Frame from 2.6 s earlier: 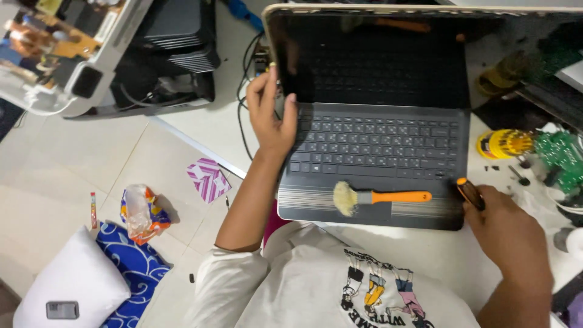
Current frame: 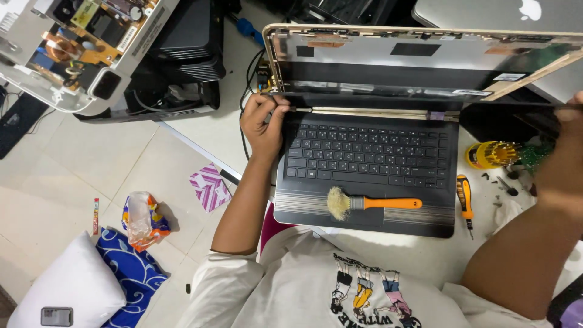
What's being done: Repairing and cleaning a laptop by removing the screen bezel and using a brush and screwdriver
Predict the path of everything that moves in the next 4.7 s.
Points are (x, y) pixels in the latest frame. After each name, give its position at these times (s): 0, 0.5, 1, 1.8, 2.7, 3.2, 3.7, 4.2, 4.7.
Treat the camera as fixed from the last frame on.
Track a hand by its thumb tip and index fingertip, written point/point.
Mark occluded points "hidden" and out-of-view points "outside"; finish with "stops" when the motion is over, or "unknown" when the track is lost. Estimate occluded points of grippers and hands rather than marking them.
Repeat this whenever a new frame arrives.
black and gold laptop: (369, 129) (365, 132) (370, 130) (373, 133) (379, 131) (379, 135) (386, 143) (390, 141) (391, 140)
left hand: (284, 102)/(283, 113) (288, 101)/(287, 99) (287, 101)/(277, 91) (295, 103)/(279, 102) (296, 100)/(289, 87) (302, 95)/(282, 63) (429, 82)/(437, 37) (484, 65)/(459, 67) (487, 69)/(456, 69)

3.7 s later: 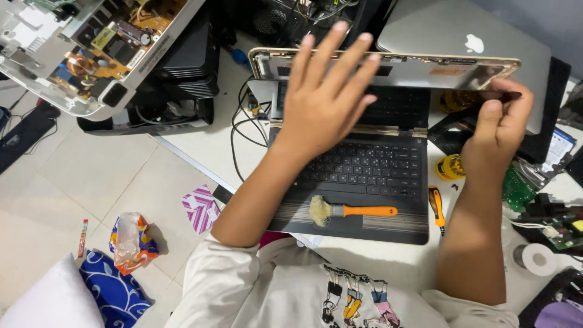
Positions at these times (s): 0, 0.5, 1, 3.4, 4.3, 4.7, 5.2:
black and gold laptop: (351, 146) (355, 145) (356, 144) (348, 142) (347, 148) (357, 103) (352, 82)
orange-handled brush: (352, 210) (352, 210) (352, 210) (435, 122) (542, 108) outside (515, 2)
left hand: (378, 91)/(378, 56) (419, 78)/(401, 80) (420, 80)/(399, 82) (353, 86)/(341, 83) (352, 86)/(338, 83) (357, 62)/(346, 57) (349, 42)/(345, 45)
right hand: (495, 101)/(497, 83) (490, 98)/(490, 87) (489, 100)/(489, 91) (442, 160)/(441, 157) unknown

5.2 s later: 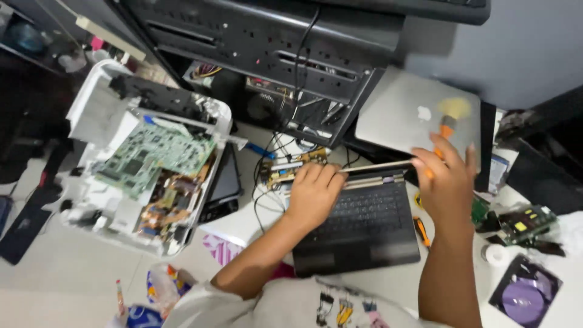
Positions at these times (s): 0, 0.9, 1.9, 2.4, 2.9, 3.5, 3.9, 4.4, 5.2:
black and gold laptop: (352, 196) (348, 211) (325, 203) (337, 202) (351, 204) (361, 208) (358, 206) (359, 201) (353, 199)
orange-handled brush: (444, 137) (430, 137) (365, 141) (378, 140) (413, 135) (440, 137) (469, 138) (458, 155) (446, 157)
left hand: (345, 177)/(343, 176) (334, 183)/(340, 174) (301, 174)/(303, 164) (299, 174)/(302, 166) (361, 170)/(359, 161) (369, 165)/(363, 163) (414, 163)/(411, 158) (416, 168)/(416, 160) (346, 176)/(347, 169)
right hand: (418, 160)/(416, 154) (401, 164)/(401, 155) (331, 167)/(336, 163) (348, 167)/(351, 159) (382, 160)/(381, 157) (407, 160)/(410, 155) (425, 158)/(426, 155) (437, 164)/(439, 153) (411, 173)/(426, 175)

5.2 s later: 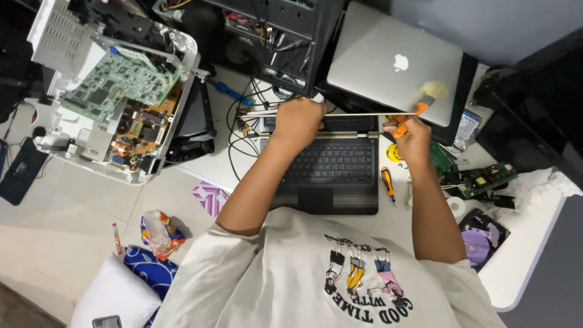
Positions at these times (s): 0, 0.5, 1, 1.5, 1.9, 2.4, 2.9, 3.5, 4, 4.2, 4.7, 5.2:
orange-handled brush: (415, 112) (423, 122) (424, 126) (352, 171) (351, 153) (319, 150) (350, 149) (288, 202) (333, 178) (331, 176) (332, 158) (314, 149)
left hand: (314, 126)/(316, 118) (273, 136)/(268, 130) (273, 138)/(268, 133) (266, 133)/(265, 128) (267, 133)/(266, 129) (264, 133)/(265, 131) (263, 133)/(263, 129) (262, 143)/(257, 127) (287, 178)/(271, 148) (290, 180)/(272, 146) (290, 180)/(272, 147) (274, 162)/(262, 140)
right hand: (381, 128)/(395, 130) (387, 133)/(398, 134) (394, 136)/(401, 134) (347, 185)/(346, 178) (335, 156)/(338, 158) (316, 158)/(313, 156) (338, 150)/(340, 152) (284, 199)/(284, 205) (309, 177)/(306, 155) (303, 176)/(304, 151) (306, 163)/(304, 153) (286, 158)/(277, 142)

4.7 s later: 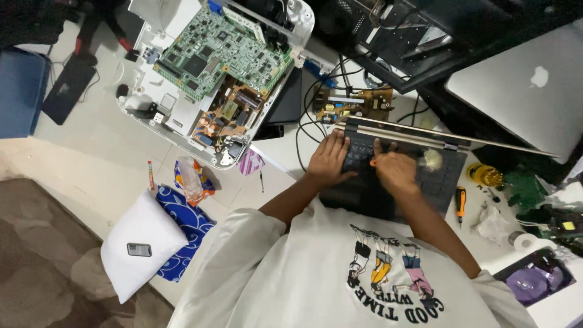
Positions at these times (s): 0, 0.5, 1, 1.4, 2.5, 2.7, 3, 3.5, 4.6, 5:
orange-handled brush: (408, 161) (395, 150) (377, 154) (379, 145) (422, 181) (426, 184) (429, 187) (451, 203) (487, 230) (505, 223)
orange and black screwdriver: (461, 205) (461, 205) (461, 205) (461, 205) (461, 205) (461, 205) (461, 205) (461, 205) (461, 205) (485, 193)
left hand: (359, 177)/(349, 138) (345, 153)/(337, 127) (339, 145)/(338, 137) (342, 140)/(342, 139) (352, 141)/(340, 131) (352, 139)/(343, 133) (349, 135)/(345, 133) (351, 140)/(342, 134) (364, 138)/(353, 132) (360, 137)/(350, 129)
right hand: (377, 160)/(377, 148) (361, 152)/(353, 133) (347, 148)/(344, 134) (349, 138)/(349, 134) (388, 177)/(388, 152) (390, 183)/(390, 155) (391, 184)/(389, 158) (418, 182)/(419, 162) (455, 205)/(464, 193) (473, 192)/(472, 174)

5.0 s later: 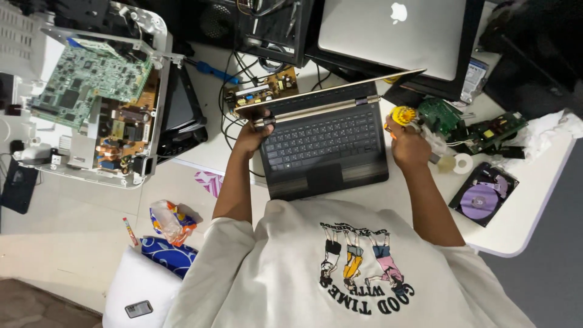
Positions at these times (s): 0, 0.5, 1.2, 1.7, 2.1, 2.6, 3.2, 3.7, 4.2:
black and gold laptop: (322, 128) (309, 142) (318, 148) (318, 150) (318, 151) (317, 150) (321, 146) (321, 131) (322, 129)
orange and black screwdriver: (390, 130) (404, 141) stops
left hand: (275, 121)/(267, 117) (263, 127)/(255, 127) (261, 124)/(256, 125) (265, 123)/(264, 125) (256, 130)/(257, 133) (259, 128)/(261, 134) (263, 145)/(263, 143) (265, 145)/(259, 140) (286, 149)/(272, 127)
right hand: (394, 136)/(387, 120) (362, 130)/(372, 120) (364, 131)/(372, 122) (355, 136)/(371, 124) (363, 130)/(369, 125) (370, 134)/(373, 132) (375, 159)/(374, 151) (376, 147)/(382, 145) (370, 150)/(372, 138)

